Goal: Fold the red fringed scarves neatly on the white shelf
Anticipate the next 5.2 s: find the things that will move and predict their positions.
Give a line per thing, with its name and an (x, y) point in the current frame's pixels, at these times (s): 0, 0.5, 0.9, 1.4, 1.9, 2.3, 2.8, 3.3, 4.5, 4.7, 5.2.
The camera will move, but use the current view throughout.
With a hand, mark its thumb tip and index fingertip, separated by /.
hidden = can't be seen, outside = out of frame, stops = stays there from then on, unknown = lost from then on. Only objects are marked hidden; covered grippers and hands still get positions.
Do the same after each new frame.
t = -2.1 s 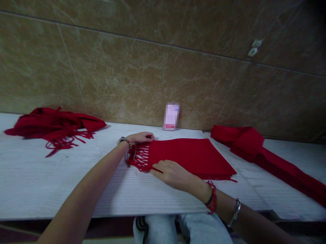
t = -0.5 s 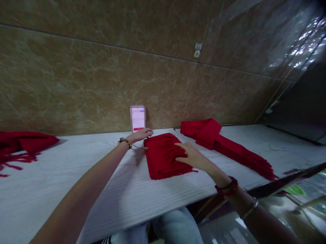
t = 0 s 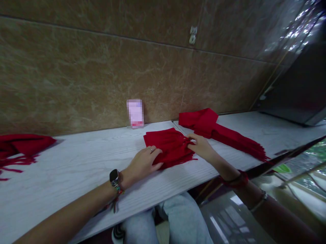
red fringed scarf: (169, 147) (170, 148) (168, 148) (169, 151) (170, 149) (170, 150) (171, 151) (171, 150) (169, 150) (169, 149) (163, 150)
left hand: (163, 165)/(163, 155) (160, 140)/(160, 136) (147, 133)/(150, 130) (158, 147)/(154, 135) (162, 157)/(153, 138) (162, 157)/(153, 139) (162, 144)/(159, 136) (161, 144)/(160, 137) (164, 150)/(158, 138) (164, 151)/(158, 139) (156, 155)/(153, 140)
right hand: (186, 145)/(183, 141) (184, 138)/(176, 130) (169, 129)/(167, 128) (159, 138)/(155, 133) (183, 130)/(175, 128) (180, 134)/(178, 136) (167, 135)/(163, 135) (162, 131)/(160, 132) (174, 137)/(173, 139) (183, 132)/(181, 134) (188, 147)/(187, 150)

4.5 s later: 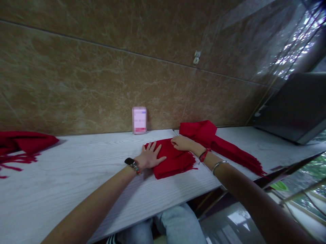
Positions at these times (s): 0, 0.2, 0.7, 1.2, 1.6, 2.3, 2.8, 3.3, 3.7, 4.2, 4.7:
red fringed scarf: (171, 158) (170, 157) (165, 158) (164, 156) (153, 156) (122, 158) (121, 157) (109, 158) (106, 156) (108, 159) (107, 159)
left hand: (166, 157)/(161, 145) (166, 159)/(160, 146) (158, 162)/(155, 147) (169, 168)/(164, 151) (154, 167)/(151, 150) (126, 151)/(124, 142) (125, 153)/(124, 145) (114, 152)/(114, 143) (118, 165)/(126, 147) (115, 161)/(117, 141) (83, 146)/(85, 142)
right hand: (176, 146)/(174, 147) (185, 141)/(183, 143) (189, 157)/(188, 159) (190, 160)/(188, 163) (171, 161)/(164, 153) (131, 144)/(127, 140) (137, 139)/(134, 136) (136, 144)/(132, 143) (140, 142)/(136, 141) (134, 140)/(130, 138) (115, 139)/(115, 138)

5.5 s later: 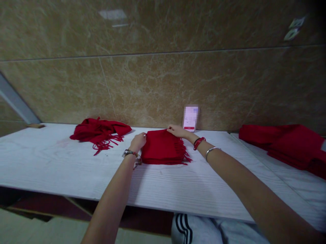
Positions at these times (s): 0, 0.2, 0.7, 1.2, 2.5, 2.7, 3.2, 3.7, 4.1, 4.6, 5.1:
red fringed scarf: (163, 147) (162, 147) (177, 145) (163, 155) (156, 144) (158, 144) (159, 146) (160, 146) (159, 149) stops
left hand: (145, 136)/(146, 135) (146, 135)/(146, 137) (146, 142)/(146, 137) (140, 137)/(139, 129) (172, 155)/(184, 152) (181, 154)/(182, 153) (177, 162)/(180, 153) (195, 146)/(191, 144) (203, 150)/(201, 143) stops
right hand: (168, 130)/(167, 132) (169, 133)/(168, 133) (214, 132)/(213, 130) (211, 140)/(207, 137) (219, 158)/(206, 155) (210, 158)/(203, 155) (219, 158)/(209, 159) (241, 150)/(231, 152) (232, 150)/(227, 153) (211, 139)/(206, 141) (218, 138)/(211, 139)

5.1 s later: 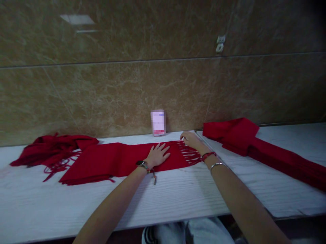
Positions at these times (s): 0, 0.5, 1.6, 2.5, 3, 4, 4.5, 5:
left hand: (170, 153)/(169, 147) (169, 154)/(169, 147) (169, 153)/(168, 147) (170, 153)/(169, 147) (169, 153)/(169, 146) (169, 153)/(169, 147) (169, 153)/(169, 147) (165, 148)/(165, 144)
right hand: (185, 139)/(180, 141) (187, 139)/(183, 140) (185, 143)/(179, 144) (190, 142)/(185, 143) (190, 146)/(186, 149) (192, 153)/(186, 158) (196, 160)/(191, 164) (175, 145)/(171, 138)

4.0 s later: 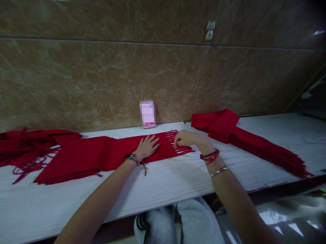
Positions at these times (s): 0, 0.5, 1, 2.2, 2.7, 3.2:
red fringed scarf: (115, 154) (115, 154) (115, 154) (115, 153) (121, 152) (121, 154)
left hand: (159, 145)/(159, 139) (159, 145)/(159, 139) (155, 140)/(155, 137) (150, 143)/(148, 137) (144, 141)/(139, 136) (71, 146)/(74, 144)
right hand: (181, 144)/(175, 148) (184, 150)/(180, 154) (164, 137)/(160, 130) (155, 141)/(153, 134) (165, 141)/(164, 135) (140, 154)/(136, 144)

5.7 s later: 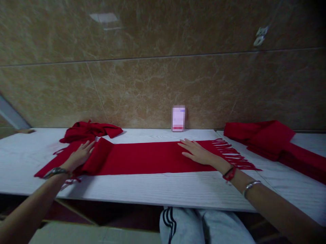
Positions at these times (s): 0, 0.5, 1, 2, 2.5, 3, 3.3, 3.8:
red fringed scarf: (143, 157) (136, 160) (147, 157) stops
right hand: (182, 155)/(177, 146) (186, 154)/(182, 146) (188, 151)/(186, 144) (213, 141)/(212, 137) (231, 147)/(226, 141) unknown

